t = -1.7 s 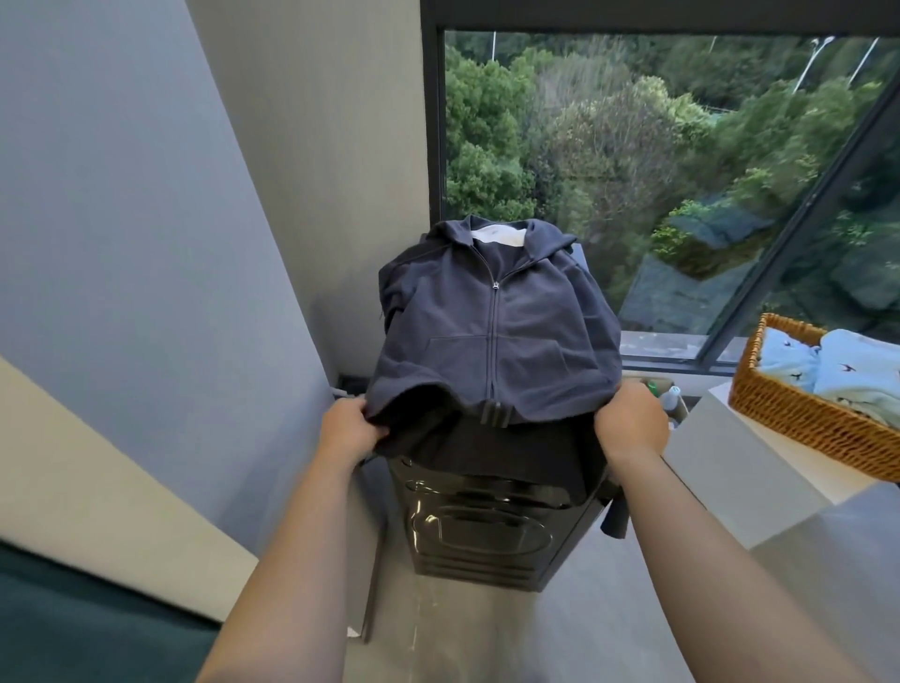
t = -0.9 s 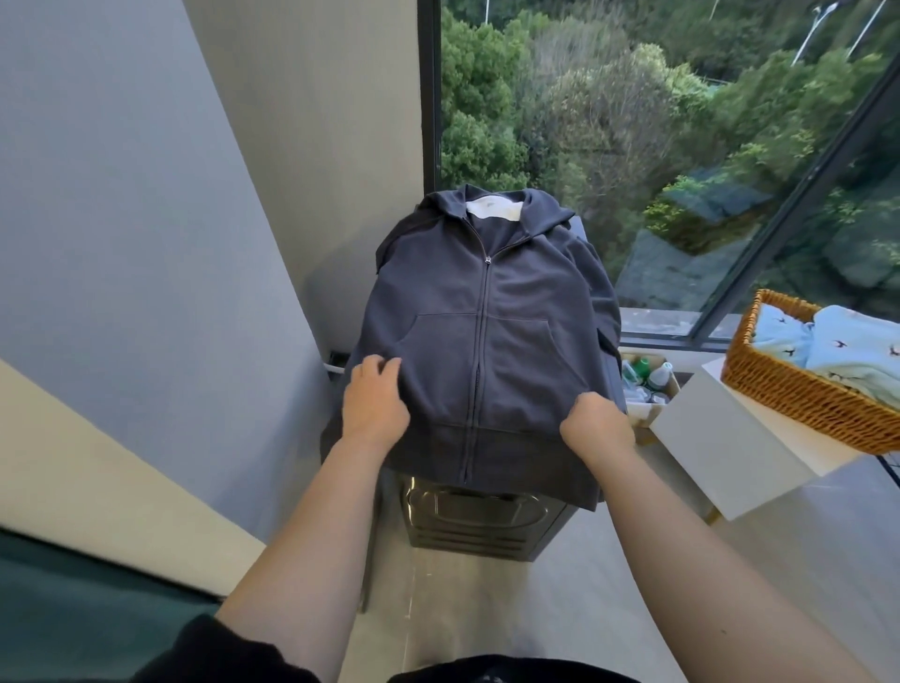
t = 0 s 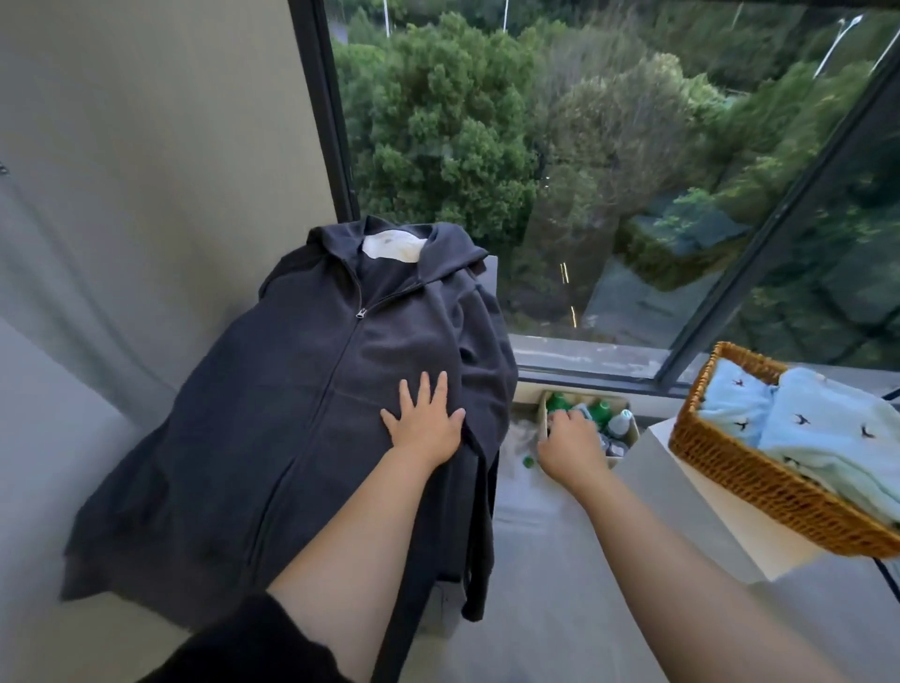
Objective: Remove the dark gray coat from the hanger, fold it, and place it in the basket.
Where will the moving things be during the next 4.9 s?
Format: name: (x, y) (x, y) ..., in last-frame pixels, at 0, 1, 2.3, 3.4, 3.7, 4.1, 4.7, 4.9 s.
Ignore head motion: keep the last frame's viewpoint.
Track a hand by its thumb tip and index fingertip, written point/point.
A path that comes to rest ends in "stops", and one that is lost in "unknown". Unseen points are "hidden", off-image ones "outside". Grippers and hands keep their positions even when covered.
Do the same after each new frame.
dark gray zip-up hoodie: (326, 420) (350, 386) (420, 381) (429, 380) (391, 388) (348, 418) (345, 427) (343, 427)
left hand: (461, 408)/(441, 372) (482, 353)/(453, 338) (618, 349)/(580, 360) (562, 369)/(523, 389) (441, 360)/(455, 374) (379, 446)/(354, 485) (345, 496)/(340, 444) (338, 478)/(354, 417)
right hand: (549, 436)/(557, 422) (531, 306)/(539, 318) (567, 287)/(568, 292) (519, 277)/(520, 289) (467, 272)/(468, 282) (410, 371)/(407, 356) (417, 428)/(406, 389) (427, 408)/(420, 389)

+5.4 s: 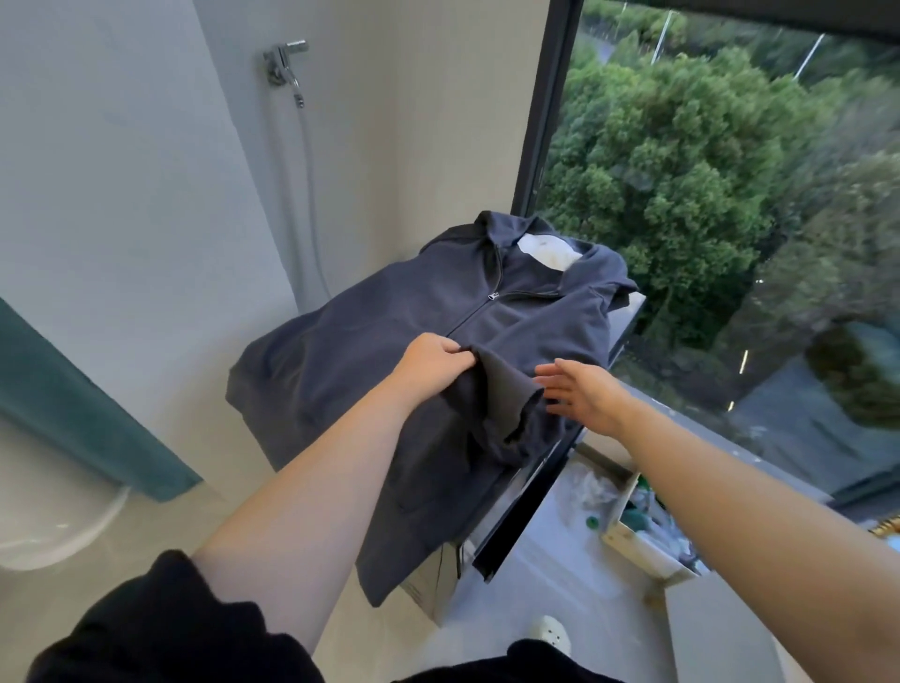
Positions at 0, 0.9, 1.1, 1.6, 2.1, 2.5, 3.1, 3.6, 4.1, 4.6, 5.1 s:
dark gray zip-up hoodie: (429, 377) (442, 354) (439, 359) (455, 357) (454, 358) (450, 360) (437, 368) (428, 365) (427, 367) (425, 382) (428, 382)
left hand: (468, 359)/(449, 365) (505, 333)/(491, 343) (497, 351)/(474, 358) (480, 291)/(479, 294) (484, 334)/(488, 328) (521, 433)/(493, 429) (434, 401)/(439, 415) (435, 375)/(430, 387) (445, 396)/(443, 398) (421, 461)/(421, 462) (432, 458)/(422, 465)
right hand: (553, 362)/(533, 372) (609, 275)/(611, 290) (590, 298)/(586, 278) (539, 292)/(544, 294) (528, 336)/(558, 342) (562, 388)/(545, 362) (499, 462)/(487, 433) (473, 433)/(487, 438) (500, 475)/(501, 476) (519, 485)/(515, 474) (519, 456)/(506, 448)

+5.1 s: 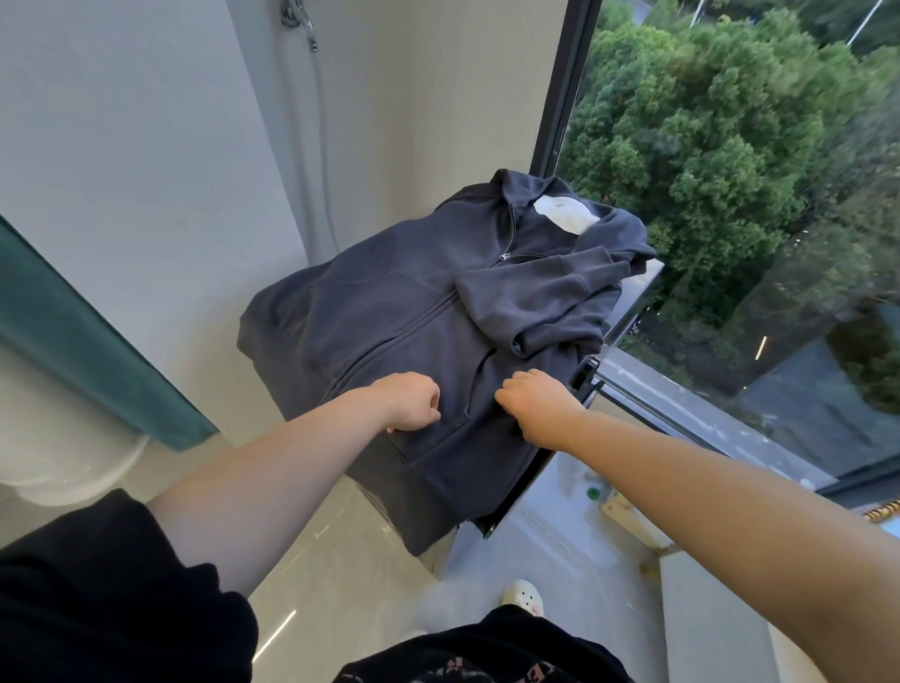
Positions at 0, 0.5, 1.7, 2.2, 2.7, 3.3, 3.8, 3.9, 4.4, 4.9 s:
dark gray zip-up hoodie: (436, 335) (434, 336) (461, 328) (465, 330) (445, 306) (440, 307) (437, 298) (439, 303) (439, 312) (438, 317)
left hand: (436, 410)/(426, 416) (452, 392)/(452, 376) (475, 327)/(469, 338) (466, 253)/(460, 240) (448, 229)/(426, 211) (447, 230)/(426, 208) (449, 223)/(426, 208) (448, 225)/(426, 209) stops
right hand: (524, 412)/(511, 405) (539, 384)/(544, 383) (555, 339)/(561, 344) (522, 255)/(514, 242) (453, 183)/(456, 169) (433, 200)/(437, 200) (439, 209)/(450, 208) (441, 204)/(446, 206) (425, 194)/(438, 209) (435, 213)/(439, 211)

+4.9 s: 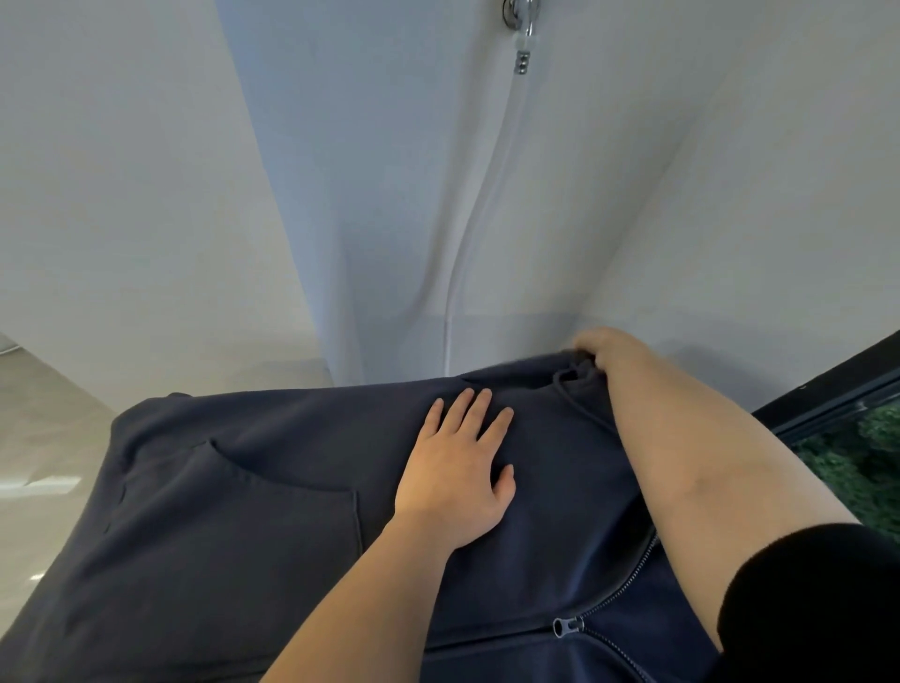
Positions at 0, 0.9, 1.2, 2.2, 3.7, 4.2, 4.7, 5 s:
dark gray zip-up hoodie: (425, 560) (434, 553) (437, 549) (399, 615) outside (384, 679) (411, 656) (427, 611)
left hand: (514, 453)/(513, 393) (512, 451)/(512, 392) (481, 433)/(508, 413) (343, 355)/(369, 381) (178, 436)/(135, 468) (477, 449)/(485, 410) (476, 408)/(486, 398) (432, 414)/(428, 419)
right hand: (568, 367)/(571, 371) (675, 278)/(664, 285) (652, 206)/(657, 216) (445, 468)/(453, 487) (520, 507)/(516, 443) (583, 442)/(530, 459) (524, 447)/(514, 432) (589, 402)/(583, 396)

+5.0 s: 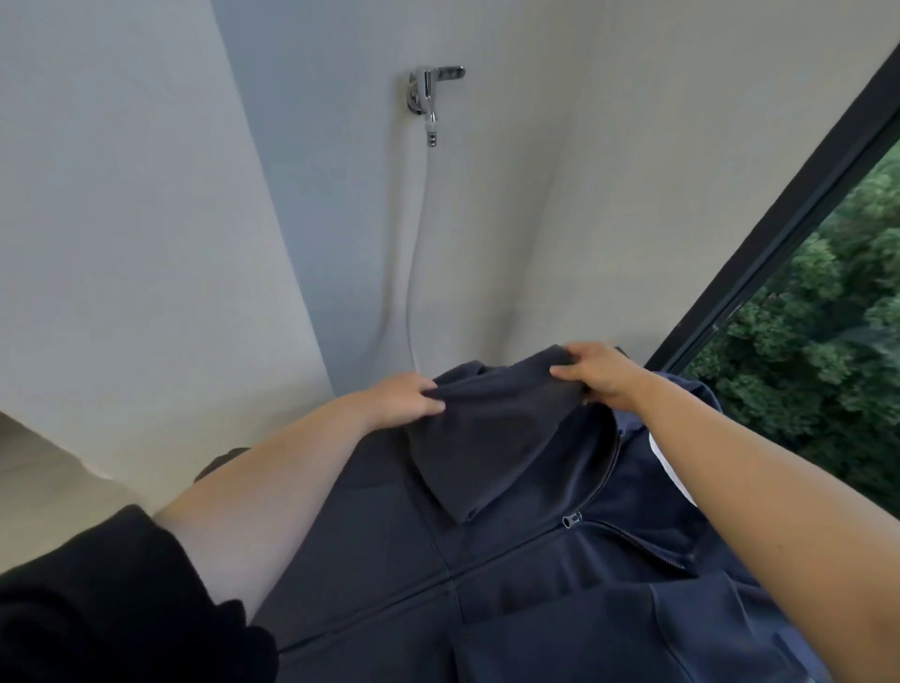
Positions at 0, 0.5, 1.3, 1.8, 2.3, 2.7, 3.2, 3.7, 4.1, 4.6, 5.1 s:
dark gray zip-up hoodie: (478, 542) (478, 549) (495, 544) (538, 545) (529, 545) (535, 557) (527, 544) (537, 536) (587, 508) stops
left hand: (442, 407)/(437, 413) (492, 461)/(498, 415) (676, 489)/(680, 443) (666, 449)/(673, 449) (625, 441)/(616, 442) (626, 405)/(642, 428) (670, 481)/(667, 464) (683, 437)/(701, 440) (760, 352)/(807, 383) (744, 378)/(763, 374) (762, 340)/(745, 363)
right hand: (545, 369)/(540, 366) (530, 403)/(530, 367) (784, 466)/(798, 484) (764, 455)/(758, 432) (736, 459)/(723, 451) (725, 430)/(743, 459) (775, 429)/(767, 470) (841, 432)/(837, 433) (871, 376)/(893, 373) (830, 427)/(801, 435) (860, 421)/outside

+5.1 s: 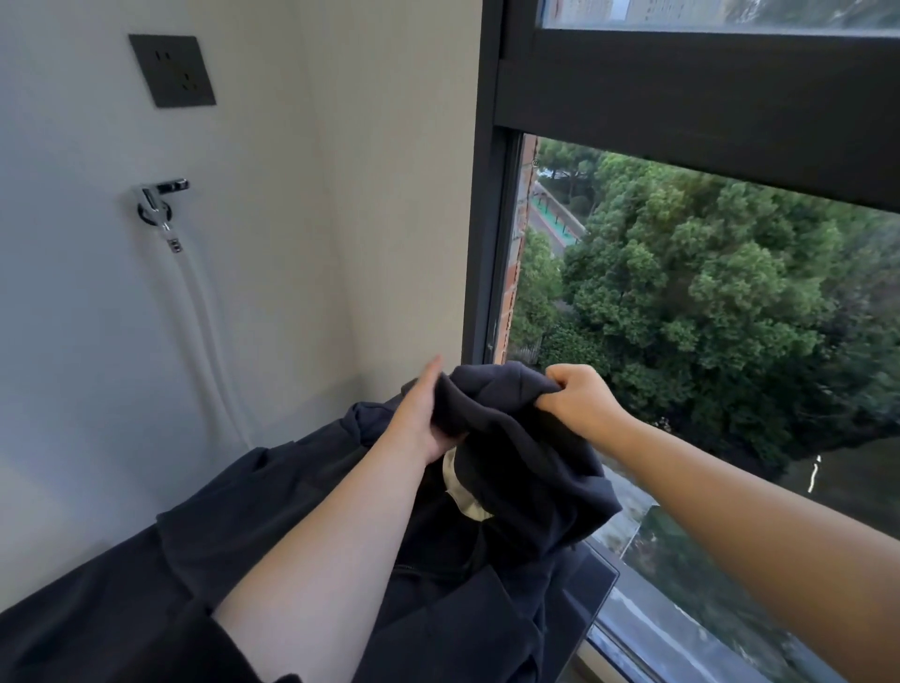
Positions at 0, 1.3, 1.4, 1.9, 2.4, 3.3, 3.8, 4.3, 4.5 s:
dark gray zip-up hoodie: (330, 563) (300, 627) (301, 624) (309, 613) outside outside (274, 657) (251, 682) outside
left hand: (452, 358)/(461, 379) (380, 439)/(401, 426) (382, 442)/(407, 431) (370, 449)/(369, 435) (288, 481)/(307, 472) (265, 534)/(260, 547) (160, 522)/(153, 509) (116, 586)/(108, 571) (55, 650)/(61, 612)
right hand: (541, 401)/(557, 399) (486, 466)/(510, 493) (497, 434)/(515, 430) (528, 351)/(539, 363) (376, 421)/(401, 448) (370, 553)/(376, 519) (317, 470)/(307, 430) (277, 479)/(270, 465) (293, 492)/(294, 473)

